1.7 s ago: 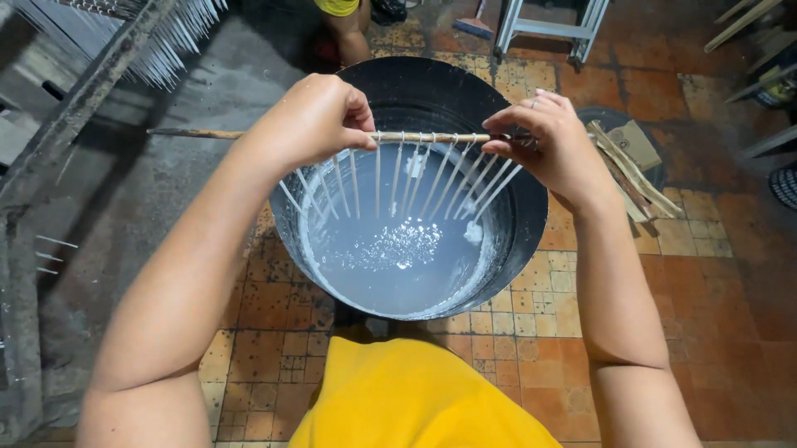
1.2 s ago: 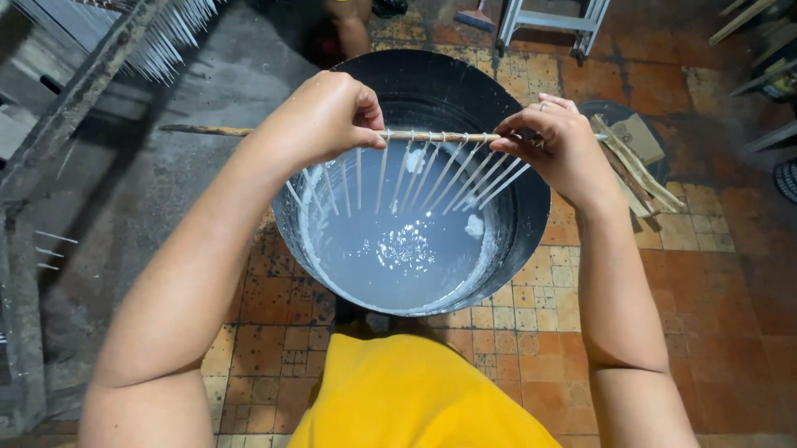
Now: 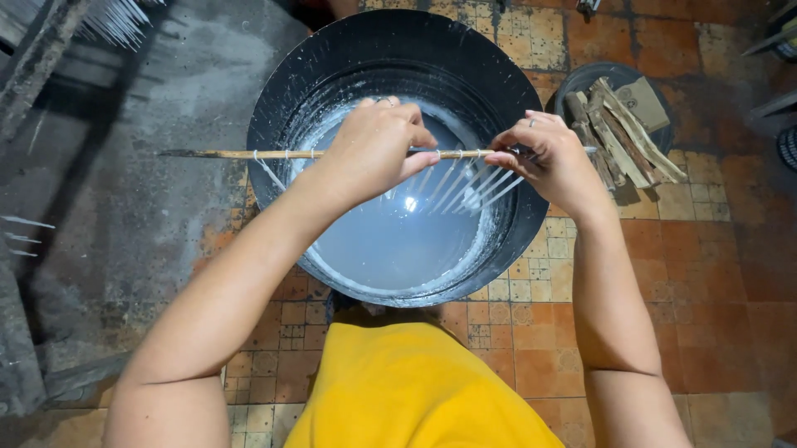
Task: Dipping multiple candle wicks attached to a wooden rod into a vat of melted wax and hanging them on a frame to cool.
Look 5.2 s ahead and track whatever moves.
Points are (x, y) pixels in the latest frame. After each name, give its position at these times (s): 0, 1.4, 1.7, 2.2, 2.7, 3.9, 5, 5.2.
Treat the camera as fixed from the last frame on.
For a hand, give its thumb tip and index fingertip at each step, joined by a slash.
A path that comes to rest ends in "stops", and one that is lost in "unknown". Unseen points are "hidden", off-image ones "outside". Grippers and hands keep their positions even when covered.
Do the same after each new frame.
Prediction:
light wooden rod with wax-coated wicks: (377, 154) (387, 162) (372, 196) (374, 170) (372, 86) (366, 130) (382, 135) (390, 151)
left hand: (433, 158)/(430, 152) (361, 167)/(355, 163) (354, 195)/(352, 193) (352, 168)/(349, 167) (354, 95)/(345, 91) (461, 143)/(444, 129) (394, 143)/(386, 135) (384, 156)/(379, 152)
right hand: (486, 159)/(491, 153) (433, 166)/(437, 158) (423, 198)/(424, 192) (427, 170)/(429, 164) (489, 96)/(496, 85) (539, 141)/(535, 125) (515, 143)/(503, 119) (467, 156)/(465, 143)

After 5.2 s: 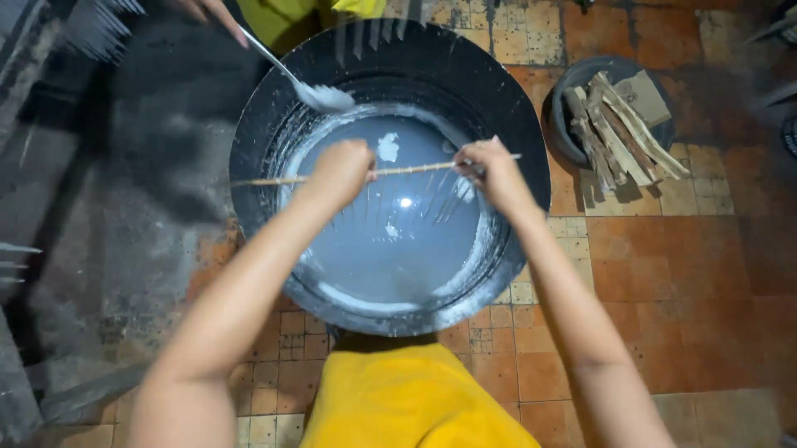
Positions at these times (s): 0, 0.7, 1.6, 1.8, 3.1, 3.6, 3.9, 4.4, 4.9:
light wooden rod with wax-coated wicks: (377, 172) (369, 213) (360, 180) (354, 167) (349, 210) (359, 215) (362, 214) (372, 215) (375, 165)
left hand: (372, 177)/(366, 173) (366, 212)/(365, 214) (366, 180)/(360, 178) (361, 171)/(352, 163) (370, 212)/(357, 207) (388, 222)/(375, 213) (402, 226)/(381, 216) (363, 229)/(349, 222) (363, 172)/(356, 169)
right hand: (458, 175)/(456, 162) (417, 213)/(419, 211) (429, 180)/(431, 174) (452, 167)/(453, 158) (541, 227)/(545, 209) (507, 243)/(506, 213) (507, 226)/(503, 214) (484, 218)/(483, 208) (426, 170)/(432, 161)

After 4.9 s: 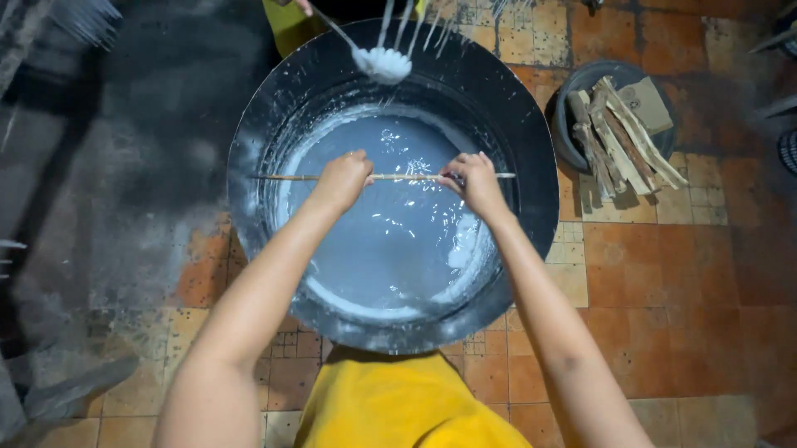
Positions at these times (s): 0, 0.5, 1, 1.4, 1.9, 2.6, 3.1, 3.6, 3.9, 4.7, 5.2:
light wooden rod with wax-coated wicks: (384, 177) (368, 214) (372, 218) (380, 196) (386, 214) (416, 247) (420, 269) (401, 283) (402, 286) (382, 279) (379, 210)
left hand: (370, 183)/(364, 180) (359, 210)/(361, 212) (359, 213)/(361, 215) (363, 199)/(362, 197) (385, 229)/(366, 220) (419, 264)/(402, 247) (411, 282)/(401, 276) (404, 287)/(395, 283) (406, 294)/(394, 292) (386, 285)/(380, 284) (373, 213)/(372, 211)
right hand: (436, 184)/(442, 175) (413, 216)/(415, 211) (413, 221)/(414, 217) (430, 200)/(433, 196) (484, 224)/(489, 211) (550, 261)/(555, 250) (547, 275)/(546, 267) (527, 296)/(530, 269) (518, 291)/(518, 281) (473, 279)/(473, 275) (437, 209)/(442, 202)

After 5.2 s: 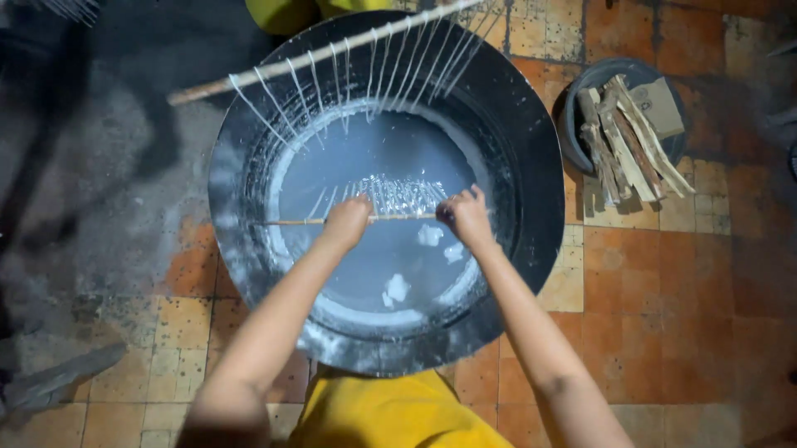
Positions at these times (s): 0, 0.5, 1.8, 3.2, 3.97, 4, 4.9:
light wooden rod with wax-coated wicks: (374, 218) (370, 227) (373, 248) outside outside outside outside
left hand: (368, 221)/(367, 218) (365, 227)/(363, 221) (374, 262)/(363, 258) outside outside outside unknown
right hand: (436, 219)/(442, 212) (422, 226)/(423, 222) (479, 263)/(478, 248) outside outside (26, 442)/(15, 440) outside

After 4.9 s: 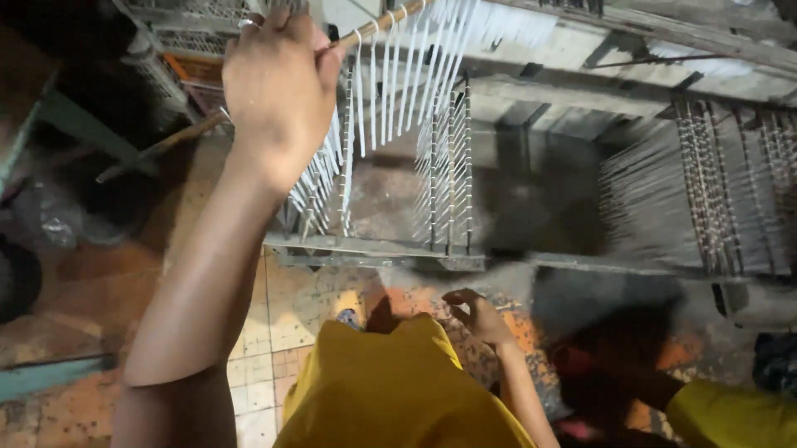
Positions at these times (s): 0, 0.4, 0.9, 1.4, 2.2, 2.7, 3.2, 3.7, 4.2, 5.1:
light wooden rod with wax-coated wicks: (299, 68) (350, 55) (381, 117) (376, 151) stops
dark wooden rod with thin white candles: (326, 174) (326, 174) (326, 174) (326, 174) (326, 174) (380, 96) (380, 28) outside outside outside
left hand: (337, 52)/(316, 59) (378, 25)/(361, 32) (400, 88)/(388, 105) (381, 148)/(379, 158) (372, 160)/(366, 166) (351, 167)/(341, 168) (331, 106)/(314, 109) (321, 27)/(311, 43) (362, 75)/(353, 73) (393, 71)/(376, 75)
right hand: (453, 310)/(446, 301) (498, 274)/(493, 268) (515, 253)/(505, 258) (515, 255)/(506, 252) (510, 247)/(503, 244) (490, 232)/(487, 227) (452, 227)/(445, 223) (471, 122)/(469, 102) (464, 124)/(465, 89) (449, 181)/(434, 168)

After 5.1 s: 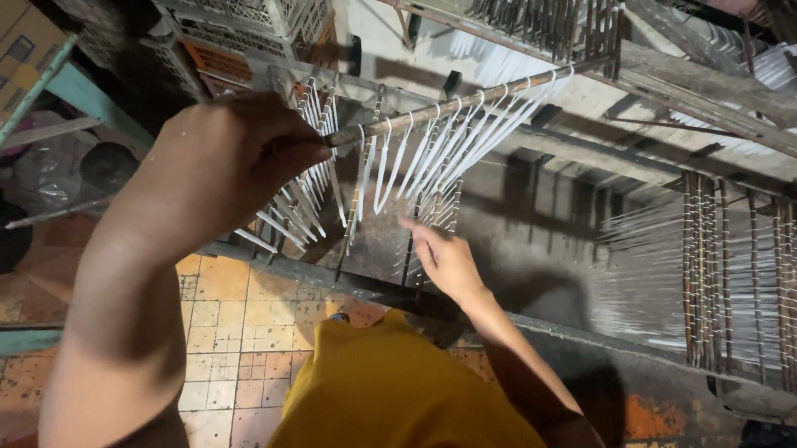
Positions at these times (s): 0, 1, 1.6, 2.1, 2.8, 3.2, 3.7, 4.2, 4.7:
dark wooden rod with thin white candles: (326, 141) (262, 97) (283, 126) (323, 167) (329, 177) (333, 167) stops
left hand: (326, 155)/(311, 153) (286, 90)/(264, 101) (283, 124)/(275, 143) (321, 183)/(316, 186) (328, 190)/(328, 190) (353, 186)/(343, 196) (333, 198)/(329, 202) (323, 209)/(323, 209) (423, 217)/(412, 210)
right hand: (416, 241)/(403, 224) (390, 243)/(379, 227) (448, 271)/(440, 255) (424, 282)/(418, 268) (420, 281)/(413, 272) (426, 278)/(425, 264) (403, 306)/(405, 267) stops

